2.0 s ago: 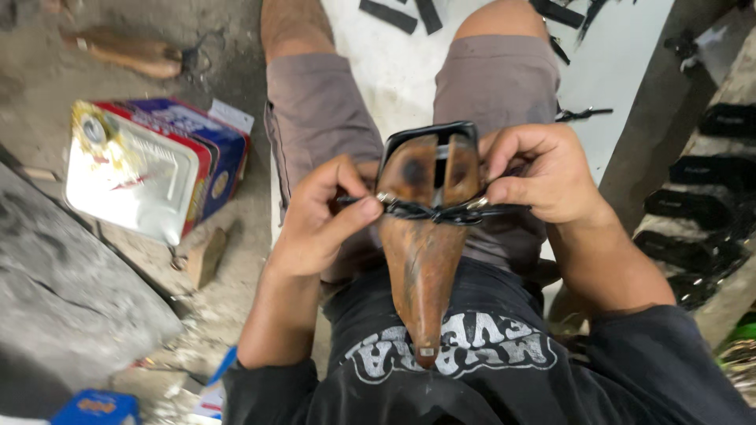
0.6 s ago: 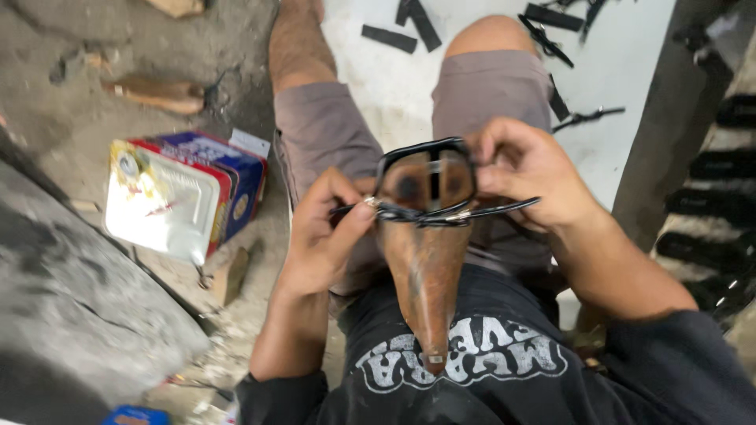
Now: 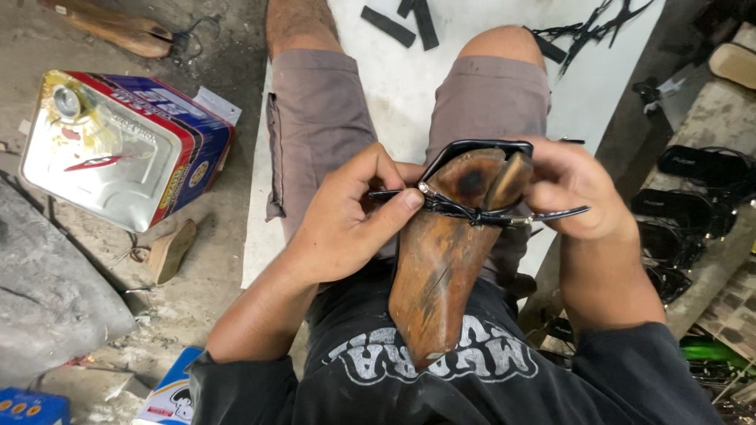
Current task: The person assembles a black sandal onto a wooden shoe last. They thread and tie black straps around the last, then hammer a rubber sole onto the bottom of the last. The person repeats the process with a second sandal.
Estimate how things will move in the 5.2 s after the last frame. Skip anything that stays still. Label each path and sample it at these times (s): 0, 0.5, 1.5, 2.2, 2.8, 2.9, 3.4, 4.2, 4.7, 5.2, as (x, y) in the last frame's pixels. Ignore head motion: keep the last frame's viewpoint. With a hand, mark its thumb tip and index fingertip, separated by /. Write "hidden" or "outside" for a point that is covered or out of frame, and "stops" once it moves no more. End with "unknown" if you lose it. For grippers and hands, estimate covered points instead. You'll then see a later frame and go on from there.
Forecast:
wooden shoe last with black insole: (446, 250) (447, 267) (453, 263) (443, 227) (437, 229) (440, 231) (434, 236) (408, 259) (421, 256) (458, 260)
black bow strap with metal tips: (475, 216) (493, 236) (495, 238) (463, 188) (459, 195) (464, 197) (448, 214) (387, 240) (406, 240) (497, 228)
left hand: (415, 197)/(396, 194) (411, 210)/(402, 208) (413, 213)/(428, 199) (453, 252)/(433, 185) (389, 195)/(383, 175) (394, 197)/(394, 193) (384, 210)/(374, 214) (358, 219)/(355, 216) (369, 224)/(359, 218) (423, 224)/(416, 222)
right hand: (540, 197)/(490, 165) (513, 225)/(507, 180) (518, 212)/(504, 167) (517, 203)/(521, 186) (504, 218)/(507, 213) (503, 217)/(507, 212) (494, 226)/(507, 229) (473, 231)/(466, 213) (482, 245)/(469, 221) (497, 177)/(483, 163)

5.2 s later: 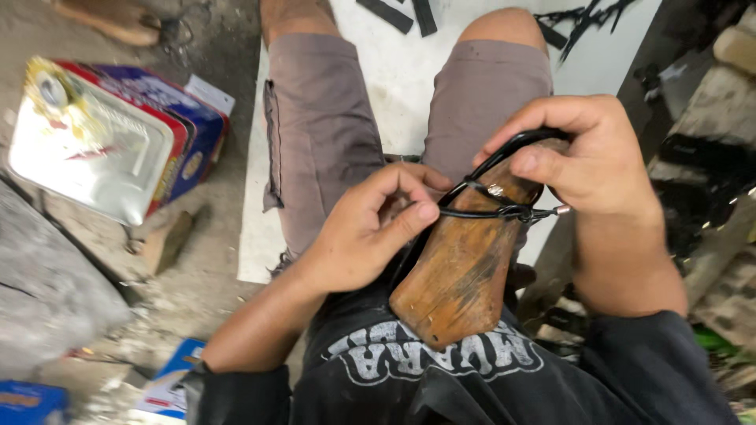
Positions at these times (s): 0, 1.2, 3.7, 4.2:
wooden shoe last with black insole: (470, 246) (465, 225) outside (514, 182)
black bow strap with metal tips: (514, 211) (505, 186) outside (550, 130)
long black bow strap with metal tips: hidden hidden outside (581, 139)
left hand: (434, 207)/(425, 205) (426, 192)/(428, 144) outside (528, 225)/(482, 170)
right hand: (516, 156)/(498, 142) (496, 125)/(483, 119) outside (694, 128)/(689, 132)

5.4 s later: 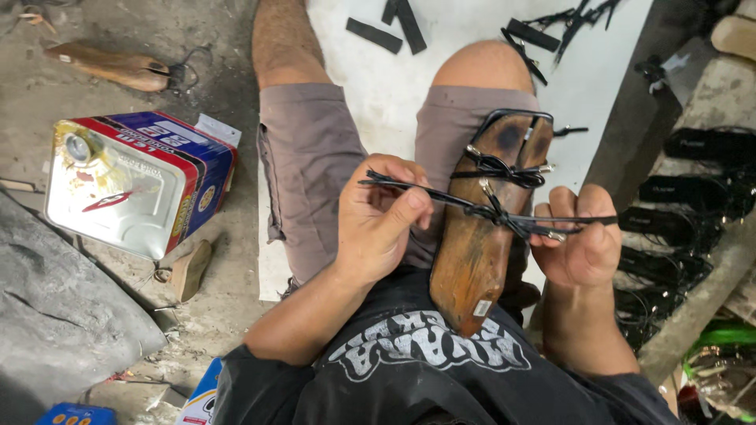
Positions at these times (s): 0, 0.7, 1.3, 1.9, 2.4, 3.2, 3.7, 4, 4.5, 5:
wooden shoe last with black insole: (486, 224) (486, 224) (486, 224) (486, 224) (486, 224) (486, 224) (487, 211) (484, 216) (486, 218) (531, 242)
black bow strap with metal tips: (510, 175) (510, 175) (510, 175) (510, 175) (510, 175) (510, 175) (509, 178) (502, 181) (500, 181) (562, 212)
long black bow strap with metal tips: (499, 216) (497, 229) (476, 211) (488, 235) (490, 251) (488, 261) (486, 270) (491, 273) (503, 271) (568, 312)
left hand: (419, 195)/(405, 181) (410, 179)/(399, 171) (407, 184)/(393, 174) (437, 224)/(437, 220) (463, 253)/(465, 244) (465, 259)/(464, 252) (446, 258)/(443, 252) (438, 260)/(429, 250) (442, 261)/(435, 259) (451, 276)/(447, 269)
right hand: (599, 232)/(584, 232) (605, 241)/(618, 222) (557, 262)/(548, 246) (571, 252)/(570, 244) (528, 263)/(517, 251) (524, 265)/(522, 259) (506, 268)/(505, 259) (502, 264)/(508, 262) (504, 267)/(510, 266) (527, 270)/(526, 263)

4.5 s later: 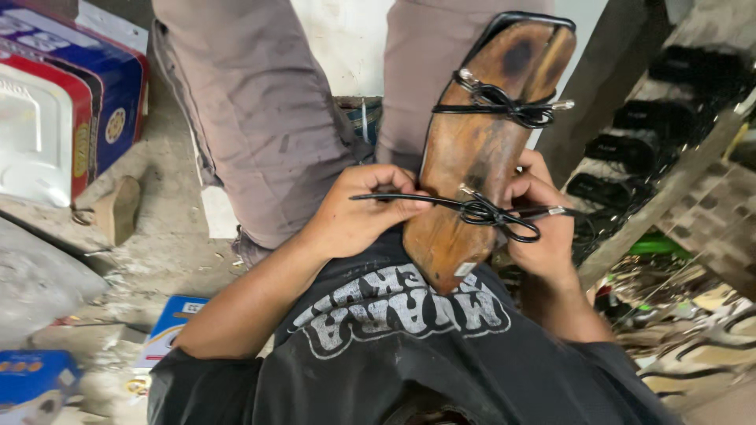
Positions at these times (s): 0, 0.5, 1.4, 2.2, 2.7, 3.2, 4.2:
wooden shoe last with black insole: (482, 153) (538, 186) (545, 218) (557, 250) (507, 153) (475, 147) (414, 183)
black bow strap with metal tips: (510, 107) (595, 153) (598, 181) (637, 244) (550, 104) (476, 105) (405, 158)
long black bow strap with metal tips: (494, 214) (567, 262) (561, 282) (553, 316) (495, 215) (412, 215) (348, 259)
left hand: (424, 205)/(414, 202) (440, 230)/(432, 218) (436, 238)/(431, 235) (462, 325)/(439, 220) (453, 269)/(434, 187) (439, 256)/(440, 145) (397, 236)/(432, 172)
right hand: (495, 209)/(501, 207) (516, 208)/(515, 199) (538, 212)/(513, 199) (541, 240)/(531, 236) (520, 221)/(518, 213) (477, 219)/(499, 200) (463, 242)/(477, 203)

